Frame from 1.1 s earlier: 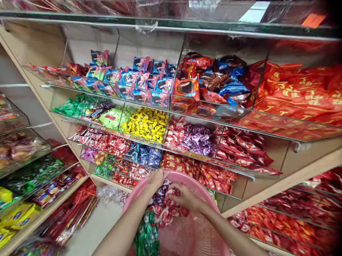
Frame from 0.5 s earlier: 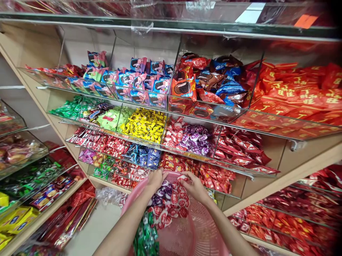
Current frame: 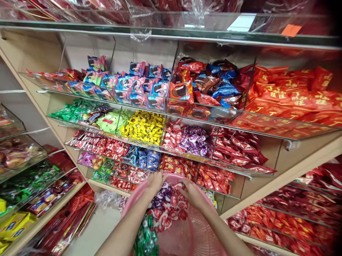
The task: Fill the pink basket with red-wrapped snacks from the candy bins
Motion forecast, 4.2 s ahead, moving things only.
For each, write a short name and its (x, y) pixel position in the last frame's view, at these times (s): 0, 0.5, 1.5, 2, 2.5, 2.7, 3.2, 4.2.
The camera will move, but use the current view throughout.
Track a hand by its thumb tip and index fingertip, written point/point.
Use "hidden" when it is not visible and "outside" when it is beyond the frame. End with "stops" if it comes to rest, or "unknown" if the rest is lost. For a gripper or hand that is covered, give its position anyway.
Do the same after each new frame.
pink plastic basket: (174, 226) (174, 219) (173, 216) (174, 216) (174, 217) (174, 217) (174, 218) (174, 227)
red and white wrapped candy: (179, 186) (177, 149) (166, 142) (171, 134) hidden hidden hidden hidden
right hand: (180, 189)/(178, 183) (180, 151)/(177, 148) (167, 147)/(170, 148) (170, 136)/(172, 139) (175, 148)/(177, 148) (174, 148)/(177, 149) (174, 148)/(177, 150) (177, 151)/(175, 147)

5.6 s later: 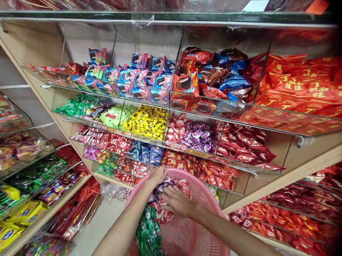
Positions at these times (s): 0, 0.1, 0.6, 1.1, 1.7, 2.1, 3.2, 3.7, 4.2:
pink plastic basket: (176, 221) (176, 222) (176, 222) (176, 222) (176, 220) (176, 218) (176, 214) (177, 222) (176, 221)
right hand: (162, 210)/(161, 199) (162, 206)/(161, 196) (165, 202)/(164, 194) (157, 214)/(154, 208) (155, 219)/(152, 215) (164, 169)/(162, 165) (169, 137)/(172, 133) (171, 166)/(174, 163) (165, 203)/(167, 195)

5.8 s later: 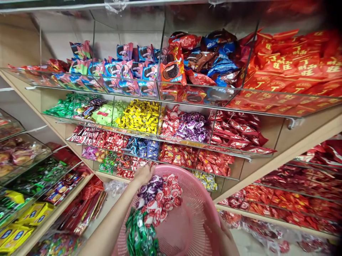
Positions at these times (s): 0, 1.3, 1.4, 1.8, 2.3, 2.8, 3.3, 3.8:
pink plastic basket: (169, 217) (180, 211) (179, 212) (170, 209) (166, 200) (169, 200) (170, 201) (170, 206)
left hand: (155, 166)/(151, 170) (145, 185)/(143, 191) (145, 185)/(142, 190) (141, 179)/(138, 185) (156, 164)/(151, 168) stops

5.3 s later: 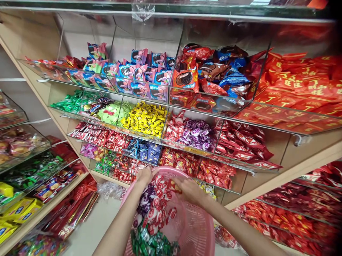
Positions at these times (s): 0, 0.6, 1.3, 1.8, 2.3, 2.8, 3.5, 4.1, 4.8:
small red snack packet: (174, 186) (175, 191) (175, 192) (176, 193) stops
right hand: (178, 191)/(173, 178) (179, 195)/(174, 187) (177, 197)/(176, 182) (180, 210)/(176, 200) (176, 222)/(176, 213) (173, 213)/(176, 215) (172, 193)/(178, 198) (177, 164)/(183, 159) (178, 168)/(180, 168)

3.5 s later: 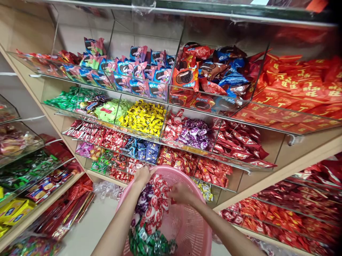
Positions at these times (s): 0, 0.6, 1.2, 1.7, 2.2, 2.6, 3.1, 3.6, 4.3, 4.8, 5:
small red snack packet: (173, 193) (174, 194) (175, 194) (173, 198) (172, 200) (172, 198) (172, 199) (172, 200) (171, 201) hidden hidden
small red snack packet: hidden hidden (176, 170) (174, 190) (172, 191) (172, 191) (173, 191) hidden hidden hidden hidden
small red snack packet: hidden hidden hidden hidden hidden hidden hidden (174, 185) (170, 193) stops
right hand: (170, 192)/(176, 197) (175, 163)/(181, 158) (177, 166)/(178, 167) (176, 190)/(178, 187) (172, 194)/(175, 187) (182, 169)/(183, 173) (187, 165)/(187, 166) (179, 179)/(179, 187) (177, 188)/(179, 201) (162, 159)/(164, 164) (164, 160)/(164, 164)

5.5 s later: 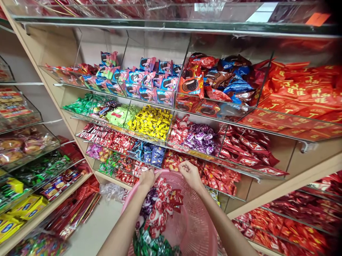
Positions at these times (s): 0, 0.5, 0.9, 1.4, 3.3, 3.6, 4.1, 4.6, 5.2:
small red snack packet: (181, 169) (174, 190) stops
small red snack packet: hidden hidden hidden hidden hidden hidden (188, 165) (188, 166) (186, 203)
right hand: (180, 166)/(180, 169) (176, 182)/(177, 186) (177, 187)/(176, 188) (175, 164)/(175, 165) (188, 191)/(185, 194) (188, 167)/(186, 164) (186, 165)/(187, 162) (187, 164)/(185, 164) (189, 192)/(189, 197)

